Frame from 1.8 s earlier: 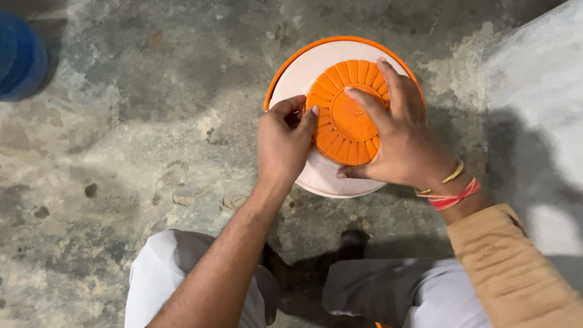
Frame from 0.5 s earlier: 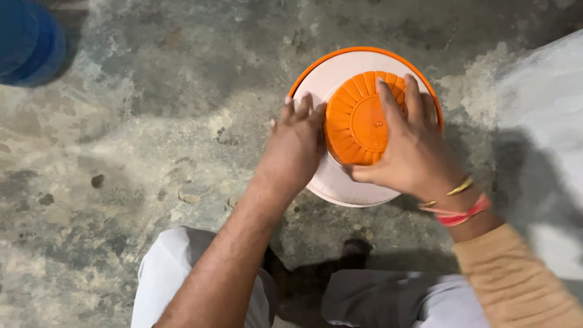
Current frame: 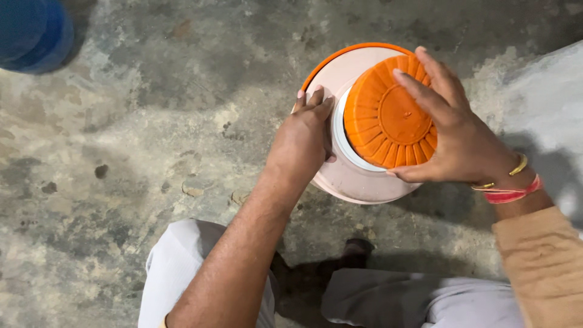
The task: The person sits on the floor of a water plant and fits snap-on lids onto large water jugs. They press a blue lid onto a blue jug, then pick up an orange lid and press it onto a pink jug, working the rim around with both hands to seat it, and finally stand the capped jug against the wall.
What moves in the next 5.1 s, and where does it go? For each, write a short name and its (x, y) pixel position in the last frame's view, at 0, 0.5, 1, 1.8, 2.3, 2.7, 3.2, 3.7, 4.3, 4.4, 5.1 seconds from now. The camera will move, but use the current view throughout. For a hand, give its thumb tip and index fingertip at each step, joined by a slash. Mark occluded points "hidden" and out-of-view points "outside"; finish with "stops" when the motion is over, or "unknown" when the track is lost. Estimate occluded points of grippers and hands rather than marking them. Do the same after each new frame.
orange ribbed round lid: (401, 112) (392, 117) (389, 118) (388, 118) (387, 117) (386, 117) (388, 117) (389, 116) (400, 110) (403, 106) (390, 114)
left hand: (324, 154)/(332, 93) (322, 155)/(331, 95) (325, 154)/(331, 95) (324, 154)/(331, 94) (324, 152)/(330, 95) (324, 151)/(332, 94) (325, 153)/(335, 94) (323, 152)/(333, 96) (323, 148)/(336, 96) (323, 148)/(335, 97) (340, 99)/(339, 87)
right hand: (396, 173)/(394, 78) (388, 175)/(380, 91) (380, 176)/(389, 82) (380, 180)/(396, 84) (373, 173)/(403, 85) (359, 176)/(415, 85) (377, 173)/(390, 87) (363, 164)/(428, 79) (400, 174)/(400, 70) (400, 173)/(402, 68) (387, 174)/(388, 81)

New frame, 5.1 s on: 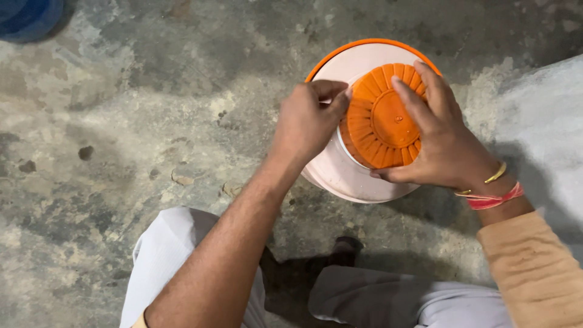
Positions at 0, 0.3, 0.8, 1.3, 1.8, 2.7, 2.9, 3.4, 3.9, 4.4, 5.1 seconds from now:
left hand: (343, 96)/(342, 84) (353, 109)/(343, 88) (353, 103)/(344, 85) (351, 100)/(349, 85) (329, 179)/(339, 83) stops
right hand: (384, 177)/(393, 81) (382, 175)/(389, 85) (372, 170)/(394, 81) (359, 169)/(422, 85) (397, 178)/(384, 84) (402, 174)/(349, 102) (403, 173)/(345, 104) (398, 176)/(350, 101) (411, 175)/(359, 106) (396, 178)/(349, 108) (359, 162)/(385, 75)

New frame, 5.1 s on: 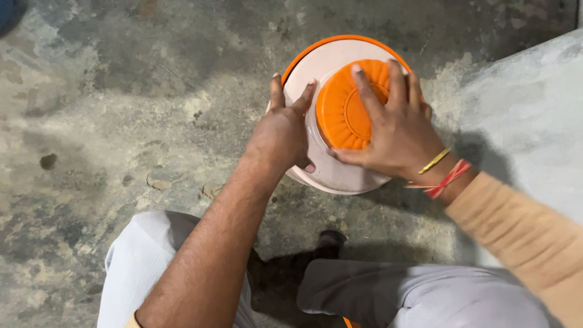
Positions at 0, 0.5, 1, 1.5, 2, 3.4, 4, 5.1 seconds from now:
left hand: (309, 172)/(311, 80) (310, 170)/(313, 78) (309, 172)/(313, 78) (310, 170)/(313, 76) (309, 171)/(311, 80) (331, 100)/(315, 84) (336, 94)/(318, 81) (343, 95)/(326, 77)
right hand: (338, 156)/(357, 70) (362, 174)/(354, 81) (334, 158)/(360, 69) (350, 165)/(363, 70) (355, 167)/(319, 94) (407, 110)/(409, 96) (410, 107)/(406, 99) (423, 111)/(421, 101)

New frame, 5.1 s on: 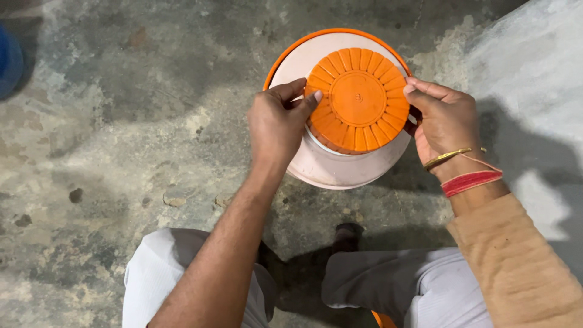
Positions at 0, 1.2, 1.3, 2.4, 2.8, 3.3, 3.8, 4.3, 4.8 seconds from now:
orange ribbed round lid: (356, 100) (356, 100) (354, 103) (355, 102) (352, 103) (373, 100) (359, 101) stops
left hand: (321, 90)/(303, 74) (315, 94)/(299, 92) (315, 100)/(299, 97) (308, 175)/(302, 80) (306, 179)/(306, 78) (309, 176)/(304, 76) (309, 174)/(308, 75) stops
right hand: (410, 90)/(408, 79) (401, 109)/(397, 105) (403, 91)/(399, 80) (366, 159)/(327, 91) (340, 160)/(333, 78) (373, 158)/(347, 83) (365, 158)/(331, 89) (337, 157)/(358, 73) (361, 160)/(326, 89)

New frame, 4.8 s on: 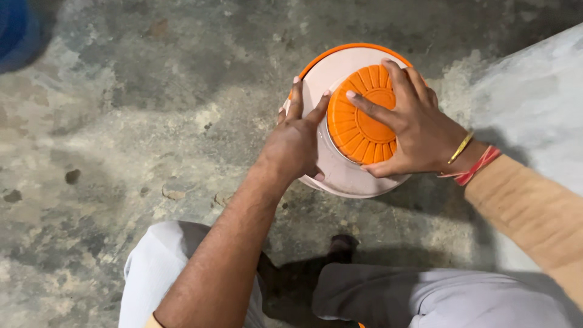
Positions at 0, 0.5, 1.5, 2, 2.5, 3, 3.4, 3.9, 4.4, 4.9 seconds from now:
left hand: (318, 181)/(332, 87) (321, 180)/(333, 83) (322, 179)/(333, 89) (317, 181)/(328, 92) (323, 184)/(327, 88) (350, 175)/(338, 77) (334, 158)/(333, 69) (319, 110)/(313, 89) (366, 156)/(346, 92) (343, 166)/(320, 74)
right hand: (371, 173)/(346, 101) (371, 170)/(346, 102) (369, 179)/(383, 97) (334, 151)/(372, 83) (382, 177)/(417, 86) (364, 176)/(424, 97) (358, 177)/(419, 96) (366, 146)/(427, 97) (372, 145)/(417, 108) (349, 169)/(407, 92)

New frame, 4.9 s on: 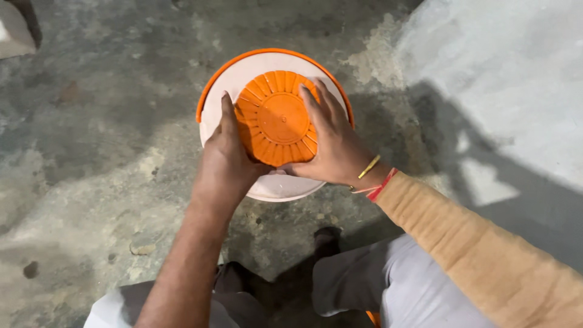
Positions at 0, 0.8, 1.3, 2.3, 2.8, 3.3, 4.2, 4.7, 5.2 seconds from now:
orange ribbed round lid: (281, 118) (279, 117) (281, 115) (282, 118) (282, 120) (284, 118) (286, 128) (270, 130) hidden
pink jug with orange handle: (275, 126) (276, 127) (279, 130) (278, 127) (277, 128) (279, 126) (274, 126) (262, 136) hidden
left hand: (278, 171)/(224, 94) (277, 163)/(211, 95) (261, 175)/(223, 118) (272, 193)/(207, 107) (273, 201)/(204, 115) (277, 176)/(208, 111) (263, 169)/(202, 138) (143, 272)/(93, 214) unknown
right hand: (285, 172)/(305, 86) (263, 169)/(295, 82) (272, 163)/(302, 92) (263, 172)/(248, 115) (267, 166)/(252, 118) (272, 131)/(279, 86) (321, 160)/(325, 142) (332, 159)/(343, 169) unknown

